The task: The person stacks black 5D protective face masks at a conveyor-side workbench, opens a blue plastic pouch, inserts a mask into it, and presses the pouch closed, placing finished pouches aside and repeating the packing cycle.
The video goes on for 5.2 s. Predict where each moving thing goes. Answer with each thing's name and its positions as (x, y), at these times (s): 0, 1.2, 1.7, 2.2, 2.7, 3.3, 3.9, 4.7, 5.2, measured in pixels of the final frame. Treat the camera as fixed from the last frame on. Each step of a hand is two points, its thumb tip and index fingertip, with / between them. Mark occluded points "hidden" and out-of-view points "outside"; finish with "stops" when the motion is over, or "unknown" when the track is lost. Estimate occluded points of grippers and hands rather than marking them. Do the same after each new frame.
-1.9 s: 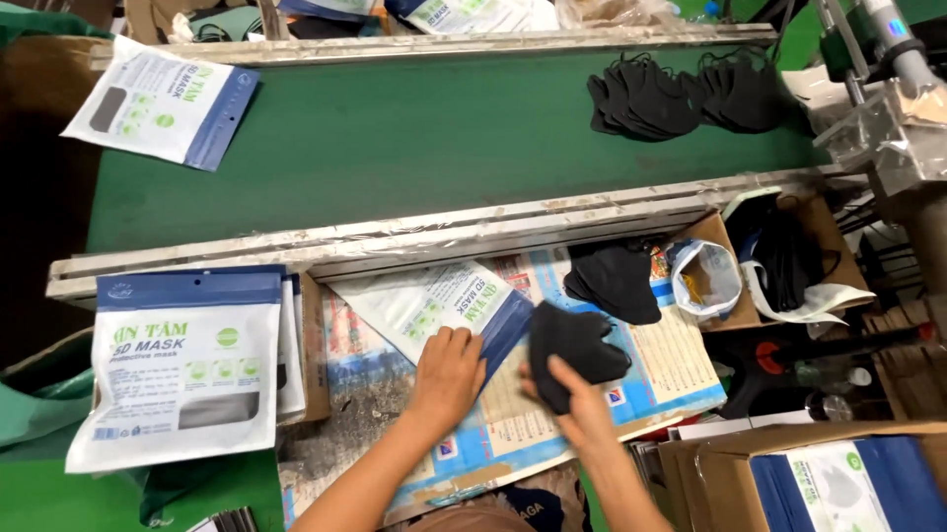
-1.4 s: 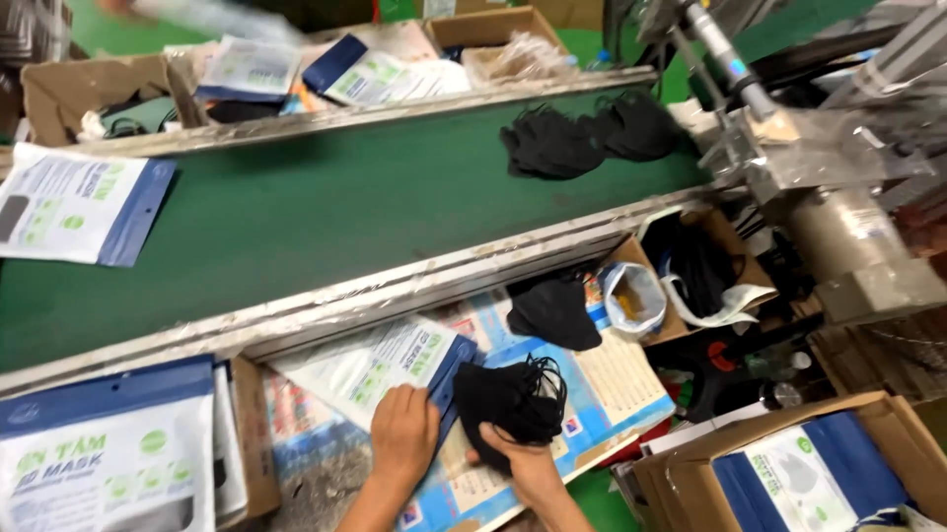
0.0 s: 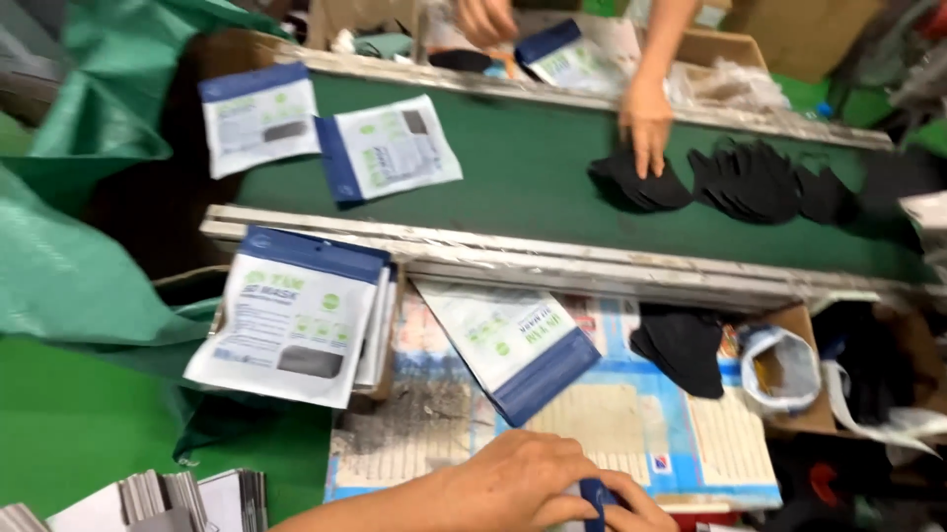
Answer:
blue and white mask pouch: (574, 514) (545, 514) (537, 485) (541, 494) (530, 474) (415, 281) (315, 168) (315, 168) hidden
stack of black face masks: (744, 183) (744, 183) (744, 183) (744, 183) (744, 183) (744, 183) (731, 192) (522, 431) (513, 476)
left hand: (588, 514)/(589, 470) (564, 459)/(567, 461) (602, 482)/(597, 474) (580, 464)/(576, 450) (554, 424)/(545, 421) (378, 242)/(363, 250) unknown
right hand: (597, 508)/(592, 477) outside/(559, 479) (555, 464)/(570, 422) (586, 475)/(580, 459) (599, 513)/(603, 515) (614, 359)/(625, 326) (684, 218)/(733, 181) unknown

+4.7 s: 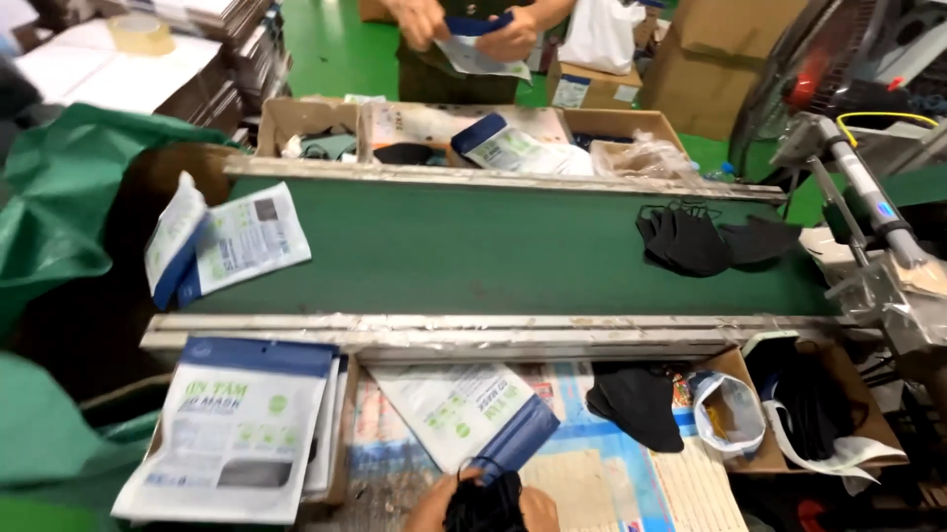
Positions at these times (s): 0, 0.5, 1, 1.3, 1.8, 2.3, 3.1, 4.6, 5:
stack of black face masks: (484, 504) outside outside outside (581, 480) (546, 501) hidden hidden hidden
blue and white mask pouch: (471, 414) (471, 414) (471, 414) (471, 414) (464, 422) (489, 425) outside (527, 514) (459, 365)
left hand: (480, 507)/(470, 457) outside/(475, 531) outside (492, 521)/(508, 488) (495, 465)/(494, 461) (493, 463)/(492, 457) outside (529, 500)/(532, 484) (426, 322)/(415, 326)

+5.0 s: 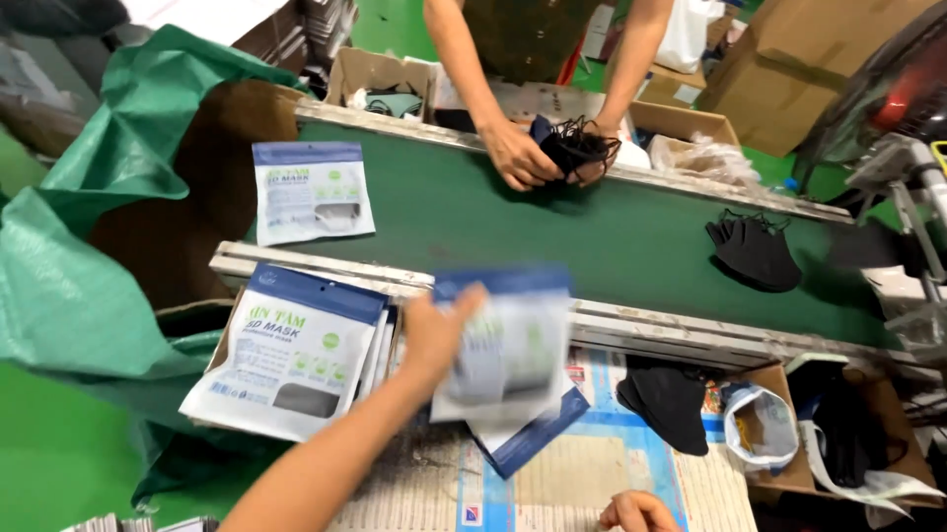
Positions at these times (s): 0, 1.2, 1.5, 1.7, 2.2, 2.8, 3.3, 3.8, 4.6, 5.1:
blue and white mask pouch: (503, 343) (417, 228) stops
bunch of filled blue and white mask pouches: (289, 352) (314, 369) (324, 365) (319, 372) (213, 198) (329, 212) (323, 204) (346, 192) stops
stack of black face masks: (755, 253) (755, 253) (755, 253) (755, 253) (755, 253) (755, 253) (731, 245) (578, 387) (560, 522) outside
left hand: (480, 295)/(467, 298) (325, 355)/(271, 330) (325, 343)/(294, 333) (322, 344)/(287, 337) (179, 184)/(170, 160) (288, 211)/(277, 204) (270, 201)/(266, 192) (401, 343)/(382, 297) outside/(517, 517) outside

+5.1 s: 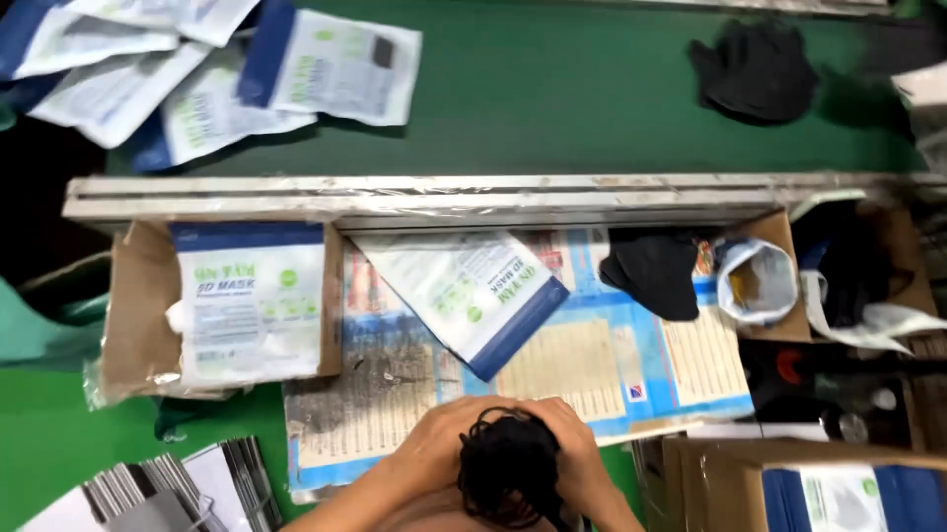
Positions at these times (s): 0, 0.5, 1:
stack of black face masks: (507, 463) (542, 419) (611, 343)
left hand: (497, 431)/(511, 404) (502, 386)/(524, 358) (501, 327)/(505, 309)
right hand: (520, 430)/(519, 390) (539, 416)/(543, 359) (566, 354)/(566, 337)

